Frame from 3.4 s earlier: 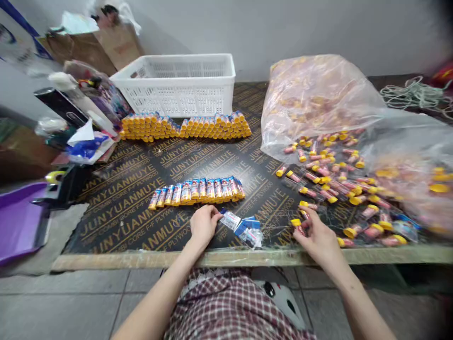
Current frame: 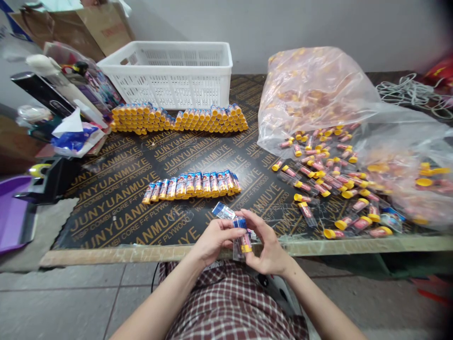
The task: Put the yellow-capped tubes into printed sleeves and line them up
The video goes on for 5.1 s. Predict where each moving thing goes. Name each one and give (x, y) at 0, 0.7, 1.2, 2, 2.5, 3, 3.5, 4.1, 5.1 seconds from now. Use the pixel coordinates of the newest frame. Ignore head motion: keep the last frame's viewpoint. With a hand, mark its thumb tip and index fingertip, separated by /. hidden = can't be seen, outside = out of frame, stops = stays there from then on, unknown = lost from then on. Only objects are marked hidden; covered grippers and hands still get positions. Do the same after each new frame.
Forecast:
yellow-capped pink tube: (245, 240) (166, 191) hidden hidden hidden hidden hidden hidden hidden
blue printed sleeve: (243, 232) (168, 186) hidden hidden hidden hidden hidden hidden hidden
yellow-capped pink tube: (307, 213) (307, 211) (303, 208) (237, 226) (244, 238) (240, 234) (150, 190) hidden hidden
blue printed sleeve: (224, 212) (224, 212) (228, 213) (228, 213) (242, 232) (237, 228) (155, 185) hidden hidden
yellow-capped pink tube: (277, 165) (277, 165) (277, 165) (277, 165) (277, 165) (277, 165) (278, 167) (272, 204) (256, 215)
left hand: (248, 233)/(249, 232) (177, 176)/(169, 184) (228, 206)/(223, 207) (227, 204)/(224, 207) (247, 228)/(245, 228) (243, 226)/(240, 225) (163, 178)/(155, 182) (221, 212)/(212, 210) (222, 204)/(219, 205)
right hand: (248, 252)/(242, 213) (301, 207)/(304, 198) (293, 211)/(302, 190) (249, 241)/(237, 225) (251, 250)/(243, 214) (244, 249)/(235, 210) (276, 169)/(275, 164) (271, 209)/(271, 200) (262, 228)/(260, 216)

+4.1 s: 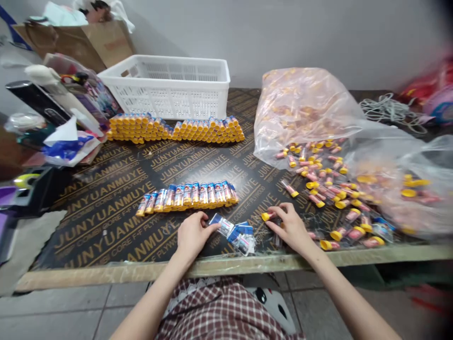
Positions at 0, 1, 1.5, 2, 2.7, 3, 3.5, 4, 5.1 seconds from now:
yellow-capped pink tube: (270, 215) (255, 228) (248, 234) (247, 237) (241, 257) (241, 259) (215, 241) (152, 202) hidden
blue printed sleeve: (222, 225) (223, 221) (223, 224) (223, 223) (237, 245) (238, 249) (213, 233) (154, 198) hidden
yellow-capped pink tube: hidden (294, 223) (294, 223) (294, 223) (294, 223) (294, 223) (294, 223) (291, 222) (274, 226)
left hand: (219, 223)/(209, 222) (219, 217)/(217, 217) (215, 215)/(214, 221) (212, 212)/(209, 218) (242, 242)/(240, 238) (244, 247)/(241, 240) (218, 227)/(213, 226) (156, 192)/(150, 197) (216, 228)/(206, 224)
right hand: (268, 220)/(268, 211) (260, 241)/(258, 229) (254, 249)/(249, 235) (252, 254)/(245, 240) (249, 265)/(241, 227) (248, 269)/(240, 230) (251, 249)/(257, 212) (295, 232)/(284, 216) (270, 231)/(264, 215)

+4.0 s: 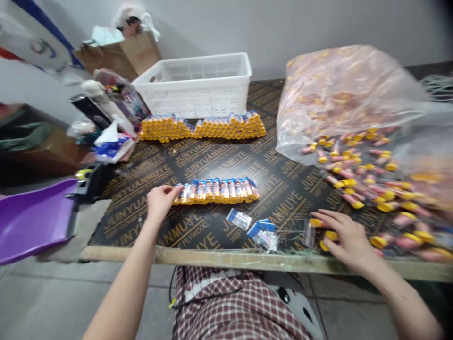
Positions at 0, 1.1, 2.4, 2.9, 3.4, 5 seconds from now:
yellow-capped pink tube: (319, 223) (299, 224) hidden hidden hidden hidden
yellow-capped pink tube: (335, 236) hidden (338, 239) (267, 228) (249, 232) (177, 195)
blue printed sleeve: (239, 219) (243, 227) (242, 222) (237, 216) (241, 221) (175, 191)
left hand: (179, 187)/(174, 191) (236, 224)/(226, 219) (238, 216)/(233, 214) (230, 206)/(228, 212) (244, 216)/(238, 211) (185, 188)/(178, 191)
right hand: (323, 234)/(310, 216) (294, 229)/(288, 213) (339, 240)/(318, 221) (271, 241)/(270, 229) (264, 246)/(253, 235) (320, 245)/(316, 233)

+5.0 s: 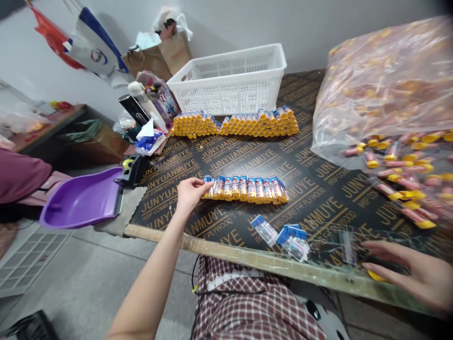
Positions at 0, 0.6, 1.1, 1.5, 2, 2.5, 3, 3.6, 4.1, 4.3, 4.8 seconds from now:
yellow-capped pink tube: (381, 275) (380, 253) (346, 233) (328, 234) (318, 230) (308, 230) (303, 232) (292, 235) (305, 257) (304, 256) (285, 200)
blue printed sleeve: (264, 230) (265, 227) (267, 228) (267, 228) (264, 218) (270, 218) (267, 213) (272, 222) (292, 247) (292, 248) (276, 193)
left hand: (214, 183)/(207, 185) (258, 222)/(251, 222) (259, 224)/(253, 221) (254, 220)/(256, 222) (265, 219)/(256, 213) (262, 208)/(259, 215) (259, 205)/(256, 211) (268, 211)/(265, 211) (302, 248)/(296, 244) (302, 248)/(296, 243) (288, 197)/(279, 194)
right hand: (369, 266)/(364, 251) (368, 251)/(368, 252) (348, 234)/(339, 222) (331, 237)/(322, 228) (319, 245)/(316, 230) (310, 252)/(305, 237) (307, 255)/(301, 240) (301, 255)/(290, 243) (299, 271)/(293, 228) (299, 272)/(297, 228) (353, 238)/(378, 209)

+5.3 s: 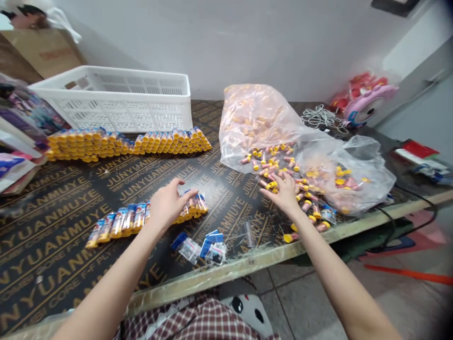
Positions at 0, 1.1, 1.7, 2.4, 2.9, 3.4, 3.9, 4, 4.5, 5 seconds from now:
yellow-capped pink tube: hidden (258, 214) (220, 238) (206, 246) (234, 220) (234, 218) (212, 256) (212, 259) (211, 265) (170, 210)
blue printed sleeve: (186, 246) (189, 247) (181, 241) (185, 238) (230, 215) (230, 213) (207, 244) (208, 248) (207, 255) (167, 205)
left hand: (196, 191)/(185, 188) (182, 244)/(179, 248) (181, 240)/(172, 239) (175, 230)/(178, 237) (231, 220)/(232, 215) (233, 214)/(234, 212) (211, 242)/(211, 241) (210, 244)/(213, 247) (211, 249)/(214, 252) (187, 204)/(178, 200)
right hand: (262, 189)/(270, 177) (250, 215)/(252, 212) (221, 244)/(217, 236) (215, 256)/(208, 248) (228, 223)/(227, 217) (232, 224)/(230, 209) (223, 262)/(210, 229) (222, 266)/(208, 231) (221, 274)/(207, 233) (241, 213)/(248, 191)

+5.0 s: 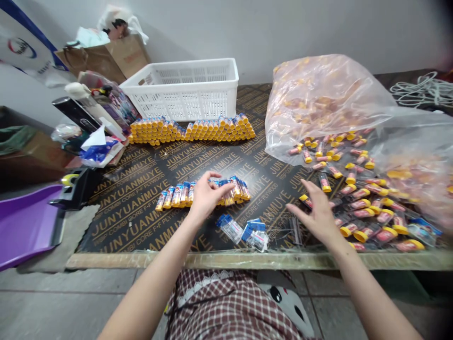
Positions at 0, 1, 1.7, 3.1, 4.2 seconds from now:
yellow-capped pink tube: (306, 201) (292, 209) (274, 220) (248, 237) (223, 204)
blue printed sleeve: (229, 228) (230, 226) (232, 226) (245, 228) (224, 197)
left hand: (237, 188)/(227, 183) (222, 221)/(218, 224) (223, 222)/(221, 222) (250, 230)/(248, 224) (232, 199)/(222, 198)
right hand: (291, 207)/(301, 184) (290, 211)/(289, 200) (278, 226)/(277, 220) (258, 247)/(257, 220) (292, 203)/(300, 181)

